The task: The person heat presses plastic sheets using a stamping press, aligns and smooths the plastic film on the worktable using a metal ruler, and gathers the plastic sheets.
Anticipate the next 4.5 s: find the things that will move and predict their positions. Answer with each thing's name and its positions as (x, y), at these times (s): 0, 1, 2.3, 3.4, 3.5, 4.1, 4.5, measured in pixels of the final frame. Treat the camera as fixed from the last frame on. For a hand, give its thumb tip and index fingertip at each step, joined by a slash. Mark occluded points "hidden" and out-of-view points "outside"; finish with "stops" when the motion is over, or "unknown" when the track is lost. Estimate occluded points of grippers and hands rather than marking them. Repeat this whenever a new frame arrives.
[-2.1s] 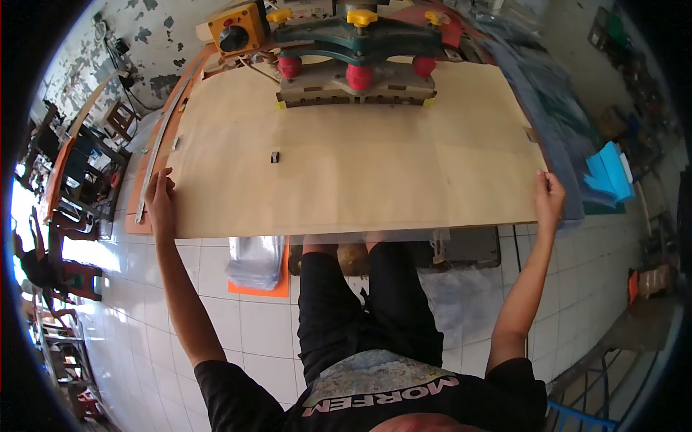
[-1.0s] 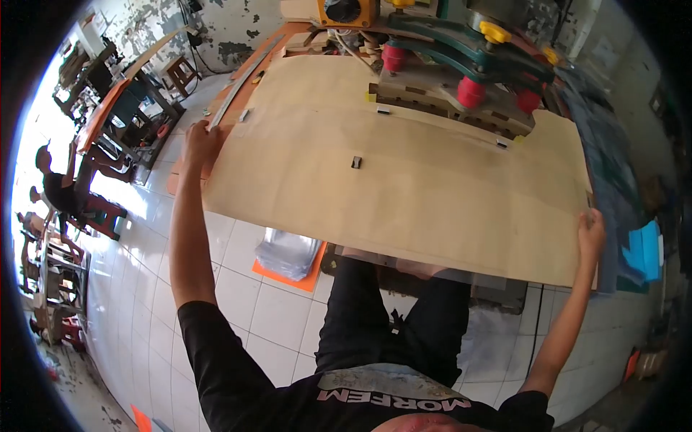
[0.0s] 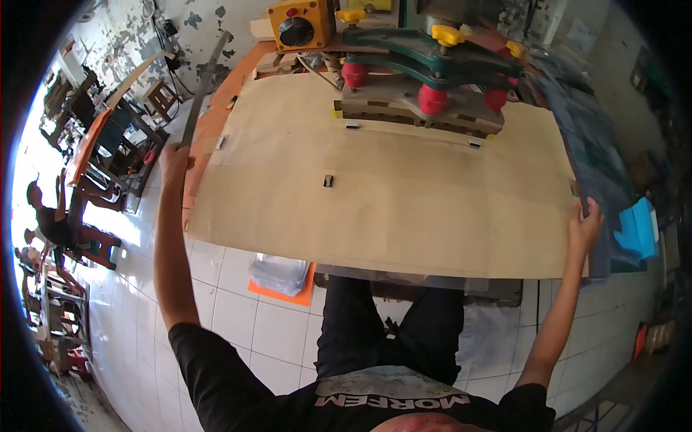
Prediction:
long metal ruler: (201, 95) (438, 338) (578, 252) (608, 225) (613, 224) (633, 273) (626, 289)
clear plastic sheet: (384, 238) (414, 313) (400, 236) (392, 230) (396, 232) (412, 246) (435, 245)
left hand: (186, 148)/(188, 151) (400, 343)/(411, 334) (346, 260)/(353, 225) (195, 120)/(195, 124) (194, 123)/(194, 127) (153, 144)/(155, 144) (131, 147)/(133, 146)
right hand: (579, 203)/(590, 198) (499, 359)/(490, 297) (572, 195)/(573, 195) (602, 190)/(602, 199) (608, 192)/(608, 201) (646, 238)/(640, 244) (656, 248)/(650, 251)

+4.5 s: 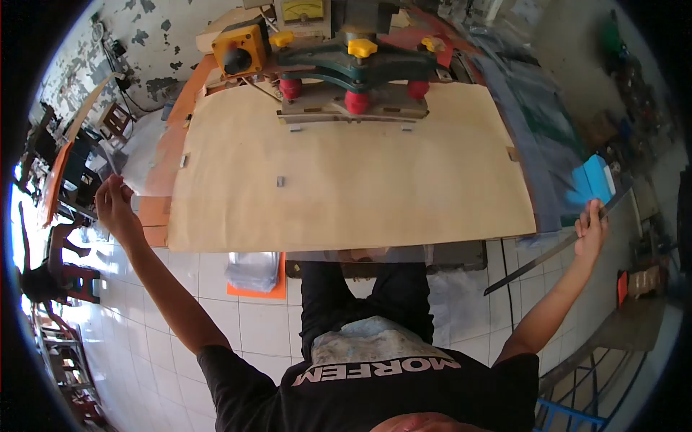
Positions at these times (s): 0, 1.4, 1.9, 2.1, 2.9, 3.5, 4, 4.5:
long metal ruler: (571, 240) (516, 267) (502, 261) (508, 254) (497, 202) (453, 203) (448, 216) (445, 218)
clear plastic sheet: (357, 221) (345, 228) (348, 220) (351, 220) (355, 200) stops
left hand: (112, 181)/(113, 179) (265, 233)/(274, 224) (283, 232)/(304, 210) (369, 228)/(377, 200) (374, 194)/(378, 166) (371, 197)/(377, 172) (366, 203)/(376, 194) (366, 203)/(375, 194)
right hand: (598, 200)/(592, 204) (528, 223)/(528, 229) (491, 258)/(493, 264) (497, 249)/(499, 255) (533, 226)/(534, 211) (492, 214)/(491, 198) (493, 224)/(488, 207) (490, 224)/(487, 208)

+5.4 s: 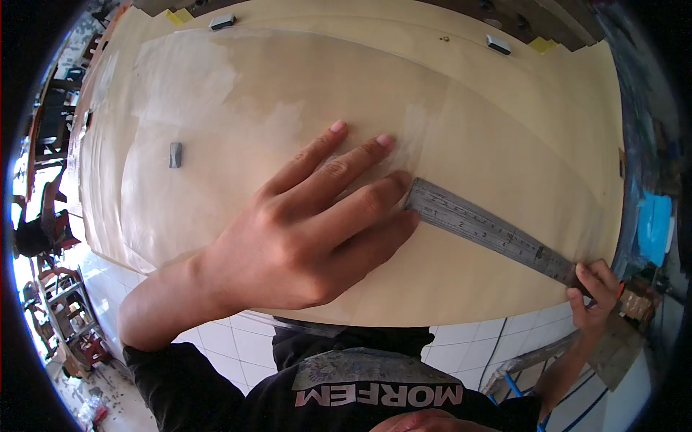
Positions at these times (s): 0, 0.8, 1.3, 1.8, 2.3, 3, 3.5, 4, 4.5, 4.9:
long metal ruler: (510, 241) (511, 238) (511, 239) (512, 239) (521, 247) (543, 265) (550, 273) (547, 277) stops
left hand: (356, 236)/(393, 217) (351, 222)/(382, 195) (352, 227)/(385, 198) (356, 225)/(395, 197) (363, 227)/(400, 205) (372, 228)/(406, 199) (365, 228)/(397, 192) (359, 229)/(390, 188) (364, 237)/(390, 185) (374, 243)/(393, 185)
right hand: (571, 292)/(580, 267) (569, 291)/(578, 266) (569, 292)/(579, 266) (569, 292)/(579, 266) (570, 292)/(580, 268) (581, 304)/(598, 283) (585, 299)/(597, 285) (582, 298)/(591, 286) (587, 302)/(590, 287) (588, 304)/(589, 288)

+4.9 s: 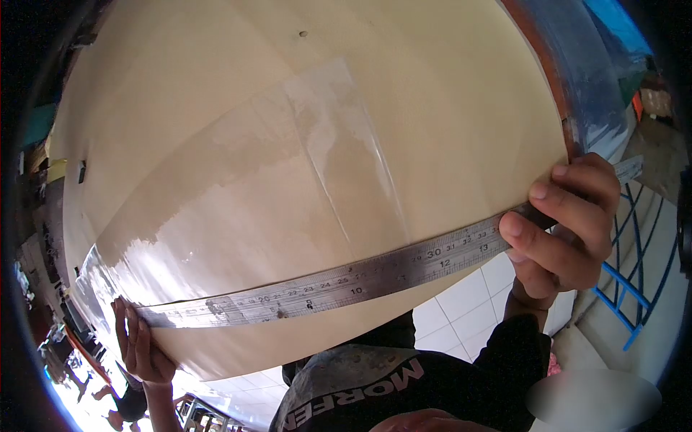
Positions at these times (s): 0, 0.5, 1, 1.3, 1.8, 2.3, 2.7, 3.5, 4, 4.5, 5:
long metal ruler: (351, 282) (307, 247) (380, 154) (352, 43) (241, 124) (116, 281) (127, 379) (134, 338) (154, 314) (160, 316) (163, 325)
clear plastic sheet: (184, 254) (184, 254) (155, 278) (172, 278) (185, 233) (205, 236) (204, 213) (154, 290) (166, 278) (187, 278) (187, 278)
left hand: (151, 349)/(137, 316) (142, 345)/(138, 321) (154, 375)/(122, 353) (181, 383)/(137, 354) (184, 357)/(125, 304) (235, 393)/(176, 342) (267, 413)/(194, 357) (125, 380)/(120, 376) (133, 376)/(128, 371) stops
right hand: (541, 250)/(515, 226) (533, 218)/(517, 230) (614, 268)/(610, 266) (642, 285)/(657, 266) (614, 346)/(634, 318) outside outside (142, 387)/(119, 366) (149, 363)/(130, 348) (156, 369)/(138, 351) (154, 367)/(137, 353)

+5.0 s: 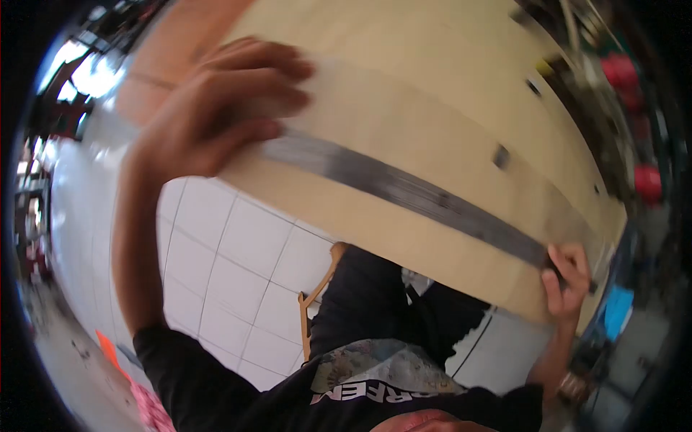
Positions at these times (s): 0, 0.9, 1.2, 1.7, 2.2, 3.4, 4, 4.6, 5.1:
long metal ruler: (443, 205) (519, 243) (510, 240) (506, 242) (505, 242) (504, 238) (504, 235) (476, 217) (454, 200)
left hand: (274, 135)/(289, 103) (300, 127)/(295, 103) (293, 122)/(288, 100) (283, 123)/(283, 105) (274, 123)/(283, 105) (295, 128)/(304, 103) (289, 133)/(311, 99) (277, 128)/(303, 103) (276, 130)/(292, 111)
right hand: (547, 273)/(552, 248) (548, 283)/(545, 264) (538, 275)/(540, 259) (540, 269)/(542, 261) (537, 268)/(537, 254) stops

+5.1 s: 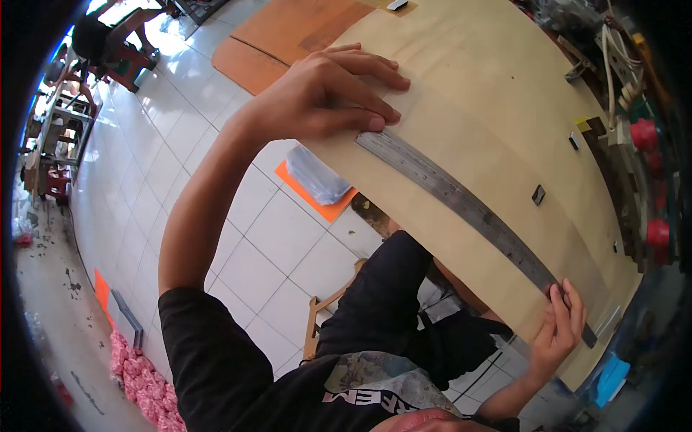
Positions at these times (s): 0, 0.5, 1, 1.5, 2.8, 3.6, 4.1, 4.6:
long metal ruler: (492, 228) (492, 222) (492, 223) (494, 230) (530, 265) (532, 268) (533, 268) (543, 271)
left hand: (373, 125)/(388, 113) (370, 126)/(385, 112) (372, 126)/(388, 114) (371, 132)/(389, 119) (372, 122)/(388, 114) (381, 125)/(387, 115) (381, 125)/(389, 116) (389, 124)/(393, 110)
right hand: (557, 308)/(558, 286) (561, 301)/(565, 283) (564, 297)/(567, 281) (566, 298)/(570, 286) (563, 301)/(569, 288) (561, 298)/(568, 287) (560, 298)/(568, 289) (563, 302)/(570, 293)

